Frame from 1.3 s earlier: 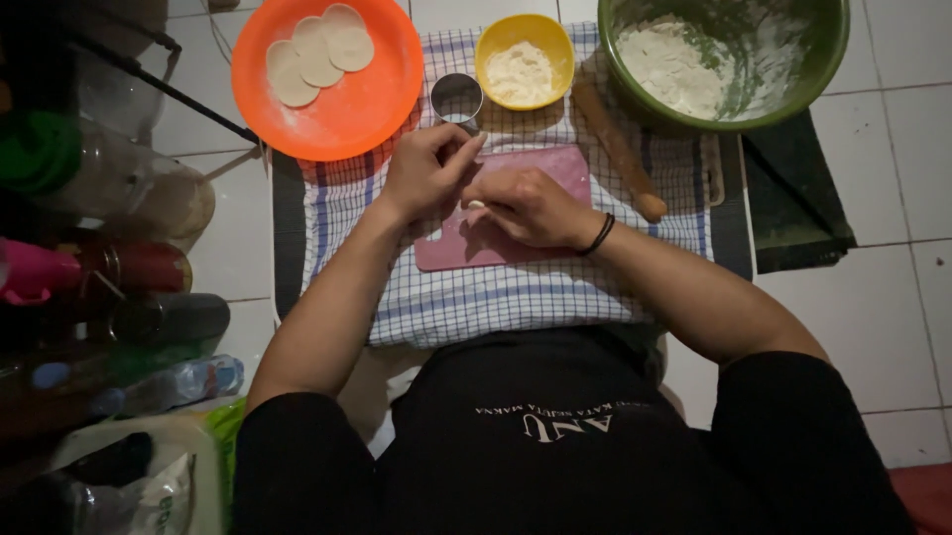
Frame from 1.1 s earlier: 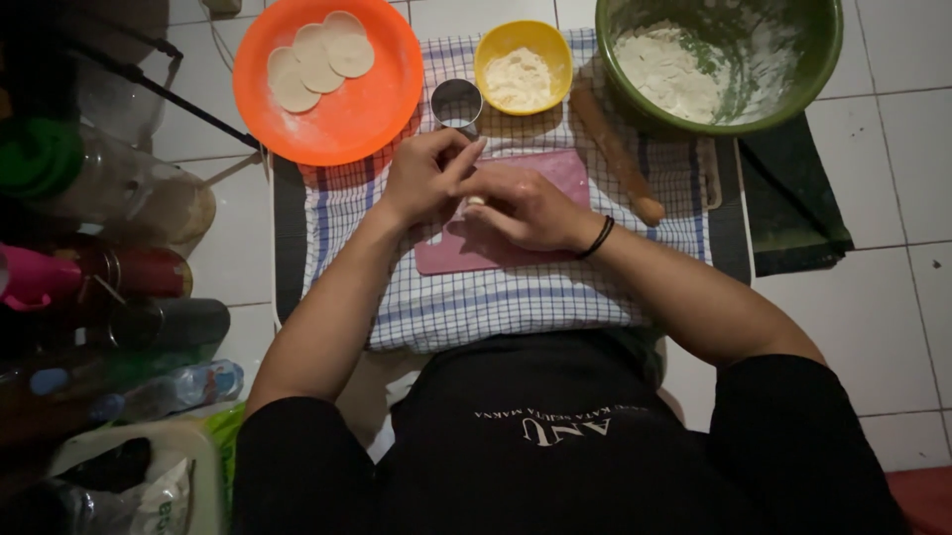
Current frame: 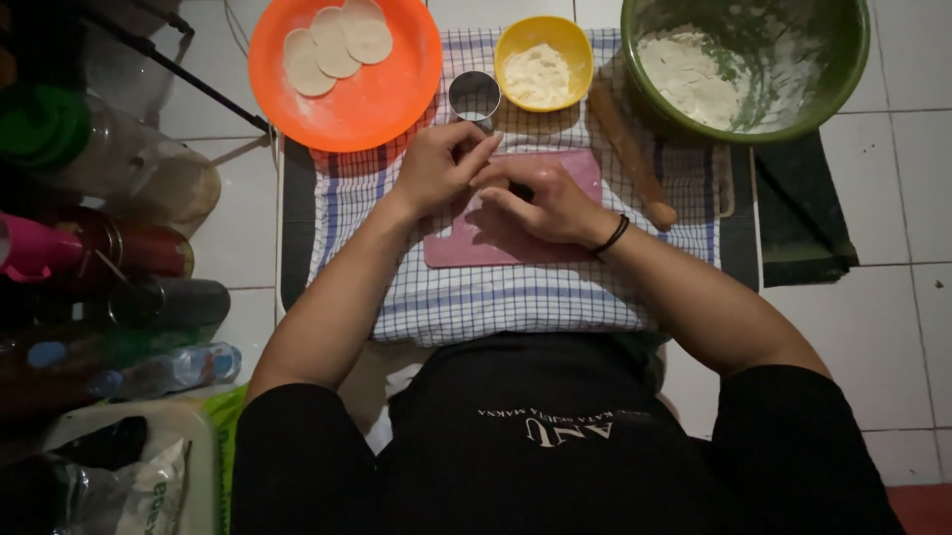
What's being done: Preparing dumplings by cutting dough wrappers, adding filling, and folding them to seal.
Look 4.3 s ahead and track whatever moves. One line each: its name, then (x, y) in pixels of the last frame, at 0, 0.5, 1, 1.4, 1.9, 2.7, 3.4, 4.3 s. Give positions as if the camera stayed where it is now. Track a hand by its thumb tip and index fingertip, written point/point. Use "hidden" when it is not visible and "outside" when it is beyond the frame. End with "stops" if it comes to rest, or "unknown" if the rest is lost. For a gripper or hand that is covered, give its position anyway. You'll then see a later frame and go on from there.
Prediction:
small white dough ball: hidden hidden hidden (504, 156) (517, 137) (512, 140) (509, 150) (517, 139)
left hand: (495, 144)/(489, 155) (496, 144)/(488, 155) (494, 147)/(490, 154) (494, 147)/(490, 154) (517, 152)/(517, 129) (517, 151)/(514, 134) (521, 166)/(518, 137) (514, 146)/(516, 136)
right hand: (485, 193)/(474, 181) (491, 194)/(476, 188) (487, 198)/(479, 195) (505, 175)/(495, 146) (514, 140)/(520, 111) (517, 149)/(517, 132) (524, 147)/(521, 140) (516, 150)/(516, 123)

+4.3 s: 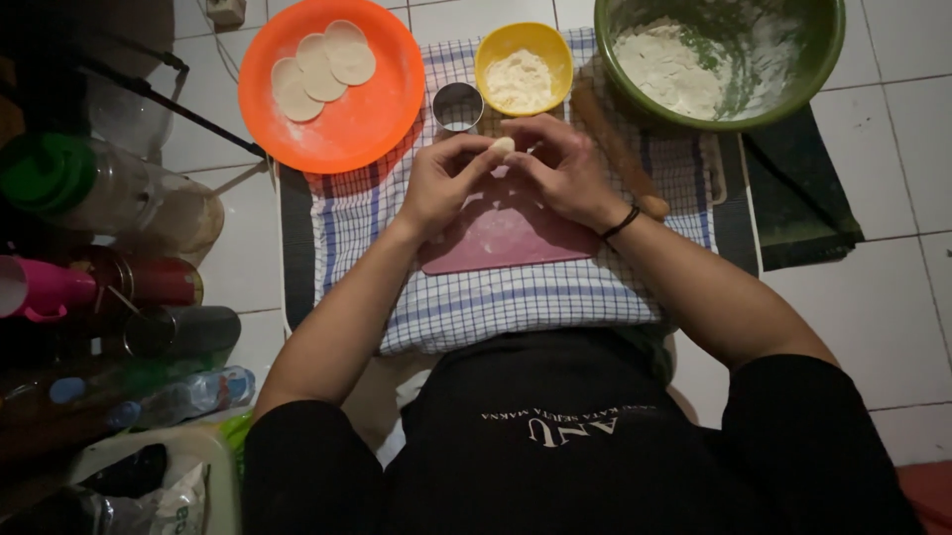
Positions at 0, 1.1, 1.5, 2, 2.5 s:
small white dough ball: (503, 146) (495, 156) (493, 153) (501, 158) (491, 172)
left hand: (501, 153)/(502, 143) (510, 163)/(508, 139) (496, 156)/(498, 148) (497, 158)/(502, 150) (507, 178)/(507, 171)
right hand: (503, 157)/(501, 130) (498, 168)/(492, 134) (499, 174)/(497, 136) (503, 178)/(506, 181) (493, 199)/(502, 189)

